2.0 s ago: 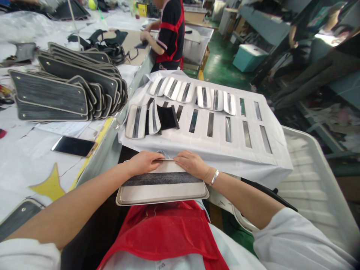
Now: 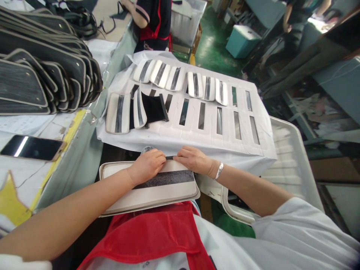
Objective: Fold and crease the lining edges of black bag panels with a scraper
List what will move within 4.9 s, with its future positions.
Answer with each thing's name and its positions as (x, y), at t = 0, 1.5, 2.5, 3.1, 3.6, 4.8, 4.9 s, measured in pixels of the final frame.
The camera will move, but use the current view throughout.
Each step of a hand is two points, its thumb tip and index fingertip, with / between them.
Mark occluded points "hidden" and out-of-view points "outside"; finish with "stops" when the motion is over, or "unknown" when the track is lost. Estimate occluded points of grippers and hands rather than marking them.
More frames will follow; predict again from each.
black bag with white, grey-striped base panel: (150, 181) (143, 184) (141, 182) (141, 181) (143, 186) stops
left hand: (164, 163)/(165, 164) (114, 165)/(122, 161) (114, 173)/(124, 165) (119, 179)/(131, 171) (137, 214)/(144, 206) (141, 210)/(148, 206) (140, 213)/(149, 209)
right hand: (178, 161)/(174, 161) (133, 165)/(132, 164) (130, 170)/(126, 165) (159, 172)/(153, 164) (152, 212)/(154, 211) (156, 203)/(163, 197) (163, 204)/(170, 200)

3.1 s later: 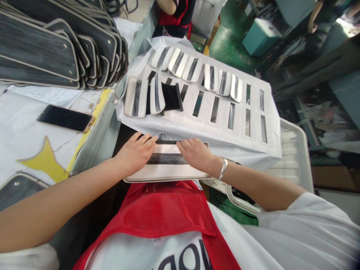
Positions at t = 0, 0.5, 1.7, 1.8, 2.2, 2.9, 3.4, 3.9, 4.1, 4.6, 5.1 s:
black bag with white, grey-striped base panel: (167, 159) (170, 163) (169, 162) (168, 163) (167, 164) (168, 165) (170, 163) (170, 165) (169, 163) (168, 164) (173, 165)
left hand: (150, 154)/(158, 150) (165, 185)/(170, 180) (168, 182)/(174, 180) (168, 185)/(174, 183) (175, 188)/(174, 189) (190, 190)/(191, 183) (180, 191)/(182, 179) (138, 186)/(138, 184) (139, 181)/(136, 184) (139, 177)/(137, 180) (137, 180)/(138, 174)
right hand: (184, 153)/(177, 147) (179, 185)/(178, 185) (179, 179)/(186, 175) (185, 181)/(192, 179) (192, 179)/(194, 184) (203, 180)/(203, 183) (202, 177)/(201, 170) (155, 182)/(157, 183) (157, 178)/(158, 181) (150, 187)/(144, 180) (182, 187)/(175, 178)

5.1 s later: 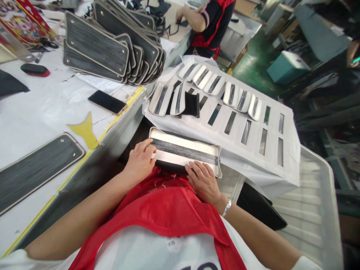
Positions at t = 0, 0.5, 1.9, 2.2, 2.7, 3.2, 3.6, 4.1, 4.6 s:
yellow forked plastic scraper: (85, 130) (85, 130) (217, 163) (217, 160) (216, 160) (216, 160) (215, 156) (217, 158) (217, 160)
left hand: (152, 157)/(154, 153) (126, 148)/(122, 135) (230, 137)/(224, 143) (227, 135)/(221, 147) (223, 142)/(215, 146) (222, 143)/(213, 150) stops
right hand: (189, 176)/(184, 166) (190, 176)/(192, 160) (228, 147)/(225, 154) (224, 141)/(221, 149) (220, 140)/(219, 146) stops

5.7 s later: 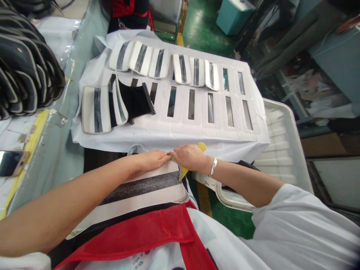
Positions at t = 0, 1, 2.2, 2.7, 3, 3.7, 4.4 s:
yellow forked plastic scraper: (187, 164) (189, 174) (204, 158) (205, 166) (200, 202) (196, 210) (199, 216)
left hand: (173, 157)/(173, 160) (169, 159)/(173, 158) (172, 158)/(173, 158) (171, 162)/(175, 154) (179, 205)/(185, 176) (175, 206)/(184, 177) (179, 209)/(190, 182)
right hand: (171, 153)/(177, 156) (178, 159)/(185, 167) (206, 139)/(196, 159) (213, 143)/(197, 158) (198, 190)/(194, 195) (191, 215)/(185, 199) (198, 220)/(188, 207)

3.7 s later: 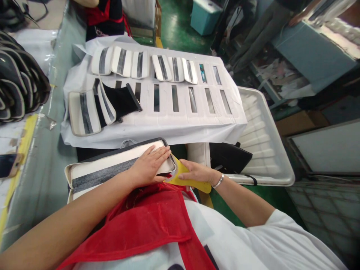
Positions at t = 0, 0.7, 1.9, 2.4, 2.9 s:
yellow forked plastic scraper: (183, 175) (188, 183) hidden (195, 167) (181, 170)
right hand: (179, 178)/(174, 170) (187, 184)/(179, 179) unknown

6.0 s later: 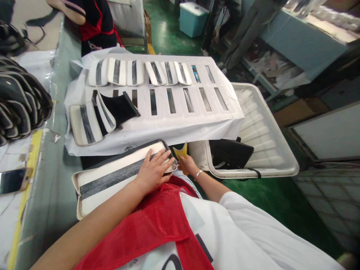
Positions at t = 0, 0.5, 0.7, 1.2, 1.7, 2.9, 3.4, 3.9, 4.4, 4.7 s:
yellow forked plastic scraper: (182, 154) (185, 169) (184, 167) (181, 168) (179, 170) (178, 176) (184, 158) (186, 140) (182, 143) (186, 146)
left hand: (170, 174)/(175, 160) (170, 173)/(171, 159) (169, 173)/(168, 157) (165, 172)/(168, 161) (165, 175)/(167, 161) (178, 155)/(180, 146) (157, 150)/(156, 136) (161, 183)/(170, 173) (167, 181)/(172, 170) (166, 180)/(170, 171)
right hand: (176, 155)/(174, 159) (182, 175)/(180, 170) (178, 169)/(181, 171) (175, 168)/(180, 173) (174, 170)/(175, 172) (172, 178)/(175, 180) (181, 169)/(182, 170) (173, 144)/(176, 143) (170, 146)/(170, 147) (173, 150)/(172, 153)

